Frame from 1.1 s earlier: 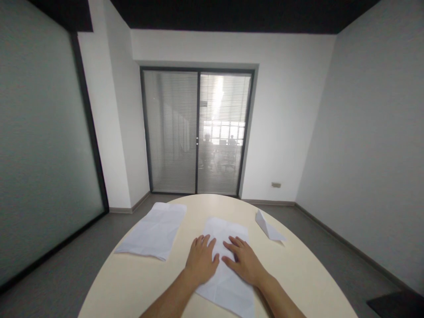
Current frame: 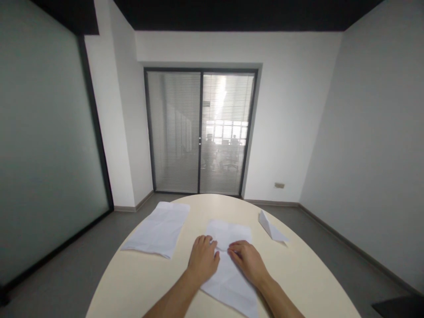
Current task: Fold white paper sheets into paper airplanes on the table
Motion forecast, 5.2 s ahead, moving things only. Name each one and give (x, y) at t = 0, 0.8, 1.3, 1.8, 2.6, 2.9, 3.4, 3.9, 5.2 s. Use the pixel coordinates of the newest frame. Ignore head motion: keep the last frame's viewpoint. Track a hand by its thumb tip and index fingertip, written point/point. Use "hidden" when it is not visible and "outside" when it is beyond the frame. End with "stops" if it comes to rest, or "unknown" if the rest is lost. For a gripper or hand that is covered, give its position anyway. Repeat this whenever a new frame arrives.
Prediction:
white paper sheet: (226, 259) (226, 251) (227, 244) (225, 230) (227, 254) (228, 254) (227, 249) (226, 248) (227, 254)
left hand: (217, 252)/(218, 245) (209, 239)/(214, 237) (206, 229)/(207, 228) (201, 225)/(206, 231) (222, 258)/(224, 241) (227, 259)/(224, 241) (223, 249)/(222, 235) (221, 248)/(220, 235) (223, 255)/(225, 240)
right hand: (230, 250)/(227, 254) (243, 244)/(240, 242) (249, 233)/(246, 235) (250, 238)/(249, 241) (229, 255)/(226, 240) (229, 255)/(234, 238) (232, 245)/(230, 237) (231, 243)/(232, 231) (232, 246)/(227, 239)

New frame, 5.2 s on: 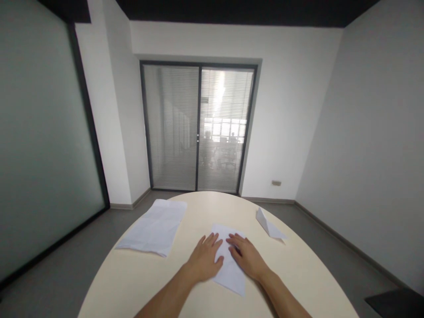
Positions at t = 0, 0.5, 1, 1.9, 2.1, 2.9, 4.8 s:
white paper sheet: (226, 256) (222, 250) (229, 243) (227, 241) (228, 241) (228, 241) (232, 245)
left hand: (222, 258)/(224, 242) (219, 250)/(218, 237) (224, 253)/(225, 242) (220, 249)/(223, 240) (220, 250)/(222, 239) (223, 249)/(224, 240) (226, 264)/(226, 247)
right hand: (231, 248)/(226, 240) (228, 262)/(224, 244) (234, 250)/(234, 238) (231, 252)/(228, 240) (230, 256)/(226, 241) (228, 271)/(226, 240) unknown

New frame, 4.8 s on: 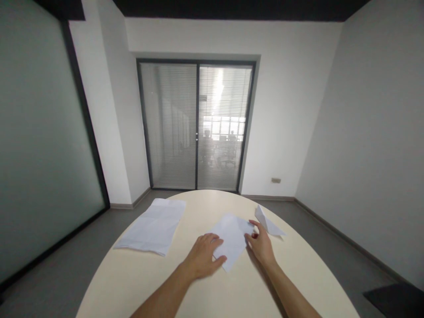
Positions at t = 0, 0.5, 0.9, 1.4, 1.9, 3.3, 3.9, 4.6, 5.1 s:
white paper sheet: (231, 240) (229, 232) (224, 245) (220, 224) (227, 235) (228, 237) (229, 235) (229, 231) (226, 234)
left hand: (223, 260)/(224, 243) (216, 232)/(215, 216) (211, 229)/(217, 227) (202, 228)/(209, 224) (220, 248)/(222, 233) (227, 263)/(228, 244) (225, 253)/(228, 243) (215, 237)/(217, 230) (212, 240)/(218, 238)

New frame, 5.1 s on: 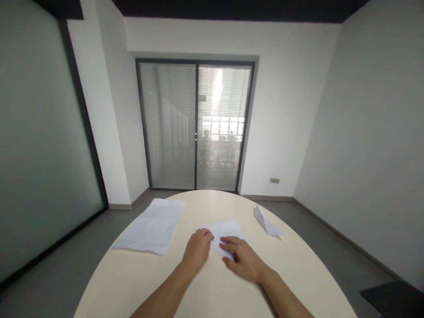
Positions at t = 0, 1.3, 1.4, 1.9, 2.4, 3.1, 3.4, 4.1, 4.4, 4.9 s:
left hand: (208, 242)/(214, 240) (217, 251)/(218, 240) (217, 252)/(218, 242) (213, 249)/(217, 242) (220, 255)/(219, 243) (216, 249)/(219, 241) (216, 244)/(219, 241) (215, 251)/(219, 243) (216, 254)/(220, 242) (219, 258)/(221, 244)
right hand: (226, 260)/(219, 245) (230, 241)/(227, 237) (231, 239)/(229, 236) (226, 267)/(222, 248) (225, 259)/(221, 250) (229, 253)/(224, 247) (235, 241)/(233, 242) (221, 249)/(217, 236) (223, 240)/(223, 229) (224, 243)/(221, 232)

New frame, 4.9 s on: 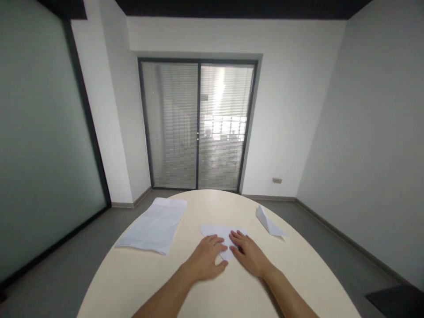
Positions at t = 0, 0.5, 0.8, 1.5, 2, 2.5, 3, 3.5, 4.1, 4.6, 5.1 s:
white paper sheet: (224, 238) (224, 238) (226, 238) (227, 242) (227, 242) (228, 249) (228, 250) (227, 251) (227, 248) stops
left hand: (226, 264)/(228, 249) (226, 262)/(228, 248) (227, 264)/(227, 251) (226, 260)/(229, 253) (225, 265)/(229, 254) (223, 269)/(229, 240) (225, 269)/(227, 237) (230, 269)/(230, 244) (228, 263)/(229, 247) (229, 261)/(229, 245) (228, 259)/(227, 245)
right hand: (231, 248)/(228, 236) (230, 249)/(225, 240) (236, 244)/(237, 231) (240, 243)/(239, 226) (235, 243)/(232, 231) (238, 248)/(232, 234) (239, 251)/(228, 239) (235, 251)/(230, 248) (233, 252)/(225, 249) (231, 252)/(230, 238) (231, 252)/(235, 236)

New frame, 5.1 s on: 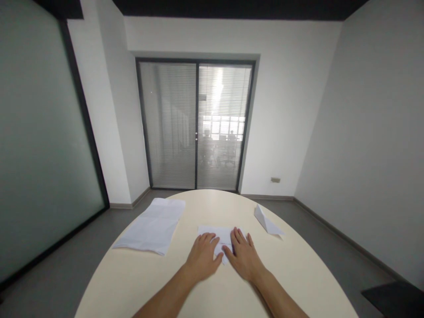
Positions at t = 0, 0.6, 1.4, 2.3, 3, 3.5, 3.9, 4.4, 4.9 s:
white paper sheet: (223, 241) (221, 239) (221, 236) (221, 234) (221, 237) (225, 243) (223, 242) (215, 235) (214, 233)
left hand: (221, 253)/(221, 240) (225, 262)/(222, 240) (224, 251)/(220, 240) (209, 235)/(211, 236) (205, 232)/(206, 226) (208, 249)/(220, 241) (218, 253)/(224, 248) (212, 252)/(219, 242) (215, 251)/(217, 239)
right hand: (224, 247)/(229, 232) (225, 246)/(226, 234) (229, 248)/(223, 239) (237, 238)/(234, 237) (239, 229)/(238, 223) (240, 238)/(236, 227) (228, 241)/(226, 238) (223, 256)/(219, 246) (220, 253)/(218, 244)

